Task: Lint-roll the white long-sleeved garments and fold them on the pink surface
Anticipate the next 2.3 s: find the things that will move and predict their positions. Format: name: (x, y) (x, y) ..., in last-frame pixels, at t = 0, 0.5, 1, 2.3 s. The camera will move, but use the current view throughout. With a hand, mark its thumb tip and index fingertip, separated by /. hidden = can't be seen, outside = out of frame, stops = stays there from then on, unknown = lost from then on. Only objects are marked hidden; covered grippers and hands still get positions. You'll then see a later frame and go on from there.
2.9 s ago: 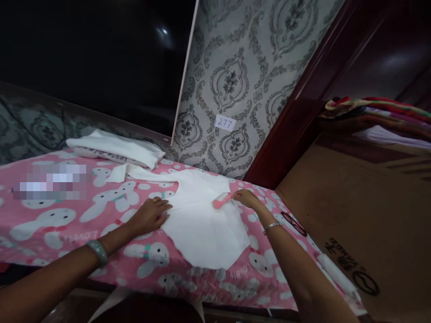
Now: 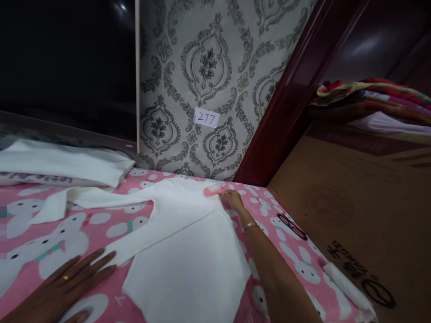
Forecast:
pink lint roller: hidden (206, 197) (229, 209) (134, 223)

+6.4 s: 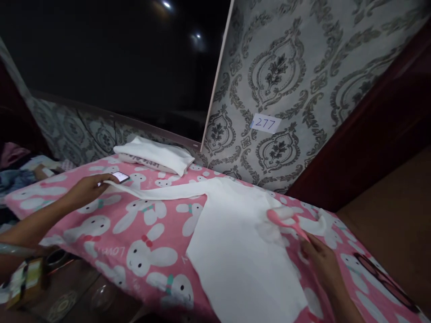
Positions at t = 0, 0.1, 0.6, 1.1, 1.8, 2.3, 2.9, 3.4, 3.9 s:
white long-sleeved top: (239, 242) (239, 242) (229, 239) (226, 238) (221, 232) (214, 232) (219, 214) (216, 217) (233, 227)
pink lint roller: (288, 222) (262, 213) (209, 187) (208, 189) (192, 190) (175, 191) (138, 193) (105, 200) (140, 188)
left hand: (109, 183)/(116, 181) (107, 191)/(114, 187) (102, 197)/(109, 195) (103, 199)/(106, 200) (98, 201)/(102, 201) (97, 203)/(99, 205) (83, 208)/(90, 204) (46, 207)/(66, 202) (94, 198)/(98, 193)
right hand: (298, 237)/(296, 231) (275, 224)/(271, 220) (214, 189)/(216, 191) (216, 188)/(221, 191) (200, 188)/(201, 190) (183, 188)/(184, 190) (150, 192)/(150, 194) (120, 198)/(121, 201) (148, 191)/(148, 188)

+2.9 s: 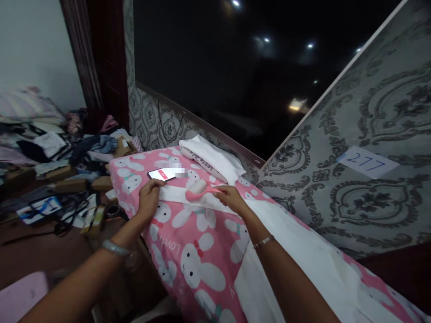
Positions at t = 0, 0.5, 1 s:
white long-sleeved top: (290, 256) (287, 258) (297, 277)
pink lint roller: (201, 190) (175, 187) (203, 186)
left hand: (159, 188)/(163, 186) (141, 180)/(150, 178) (168, 182)/(169, 178)
right hand: (212, 194)/(209, 195) (187, 191)/(185, 192) (210, 193)/(209, 189)

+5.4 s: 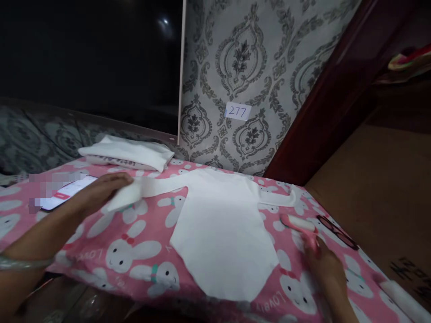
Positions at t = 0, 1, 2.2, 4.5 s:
white long-sleeved top: hidden (210, 234) (218, 227) (220, 219)
right hand: (306, 241)/(315, 237) (225, 206)/(227, 200) (249, 237)/(247, 224) (278, 179)/(279, 172)

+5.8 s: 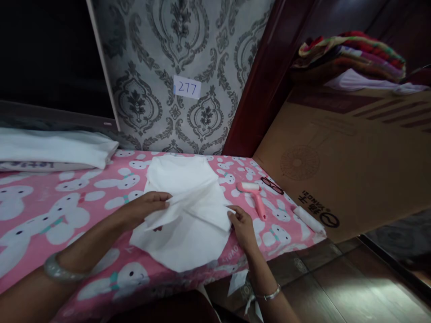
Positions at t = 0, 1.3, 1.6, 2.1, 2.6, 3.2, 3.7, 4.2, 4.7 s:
right hand: (228, 212)/(224, 210) (185, 203)/(187, 190) (205, 190)/(203, 187) (208, 171)/(208, 171) (208, 170)/(209, 170) (215, 180)/(213, 181) (216, 205)/(216, 210) (225, 205)/(221, 208) (227, 210)/(222, 204)

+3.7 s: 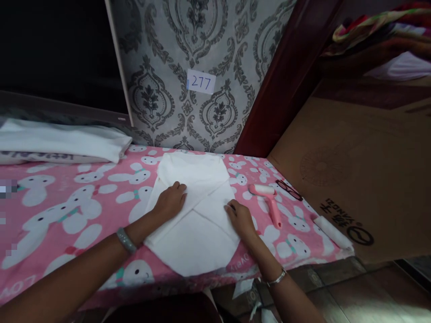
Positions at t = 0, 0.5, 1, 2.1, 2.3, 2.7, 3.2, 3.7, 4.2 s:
white long-sleeved top: (193, 208) (196, 204) (194, 205) (188, 207) (185, 204) (189, 206) (194, 205) stops
left hand: (183, 193)/(185, 189) (183, 195)/(187, 188) (165, 178)/(169, 172) (158, 173)/(159, 166) (154, 173)/(157, 166) (157, 174)/(161, 167) (181, 183)/(186, 179) (192, 213)/(199, 198) (178, 201)/(183, 189)
right hand: (226, 206)/(226, 211) (235, 207)/(231, 210) (238, 212)/(232, 205) (180, 174)/(180, 173) (180, 171)/(178, 171) (186, 168)/(184, 169) (236, 201)/(231, 199) (221, 205)/(216, 193) (230, 230)/(227, 221)

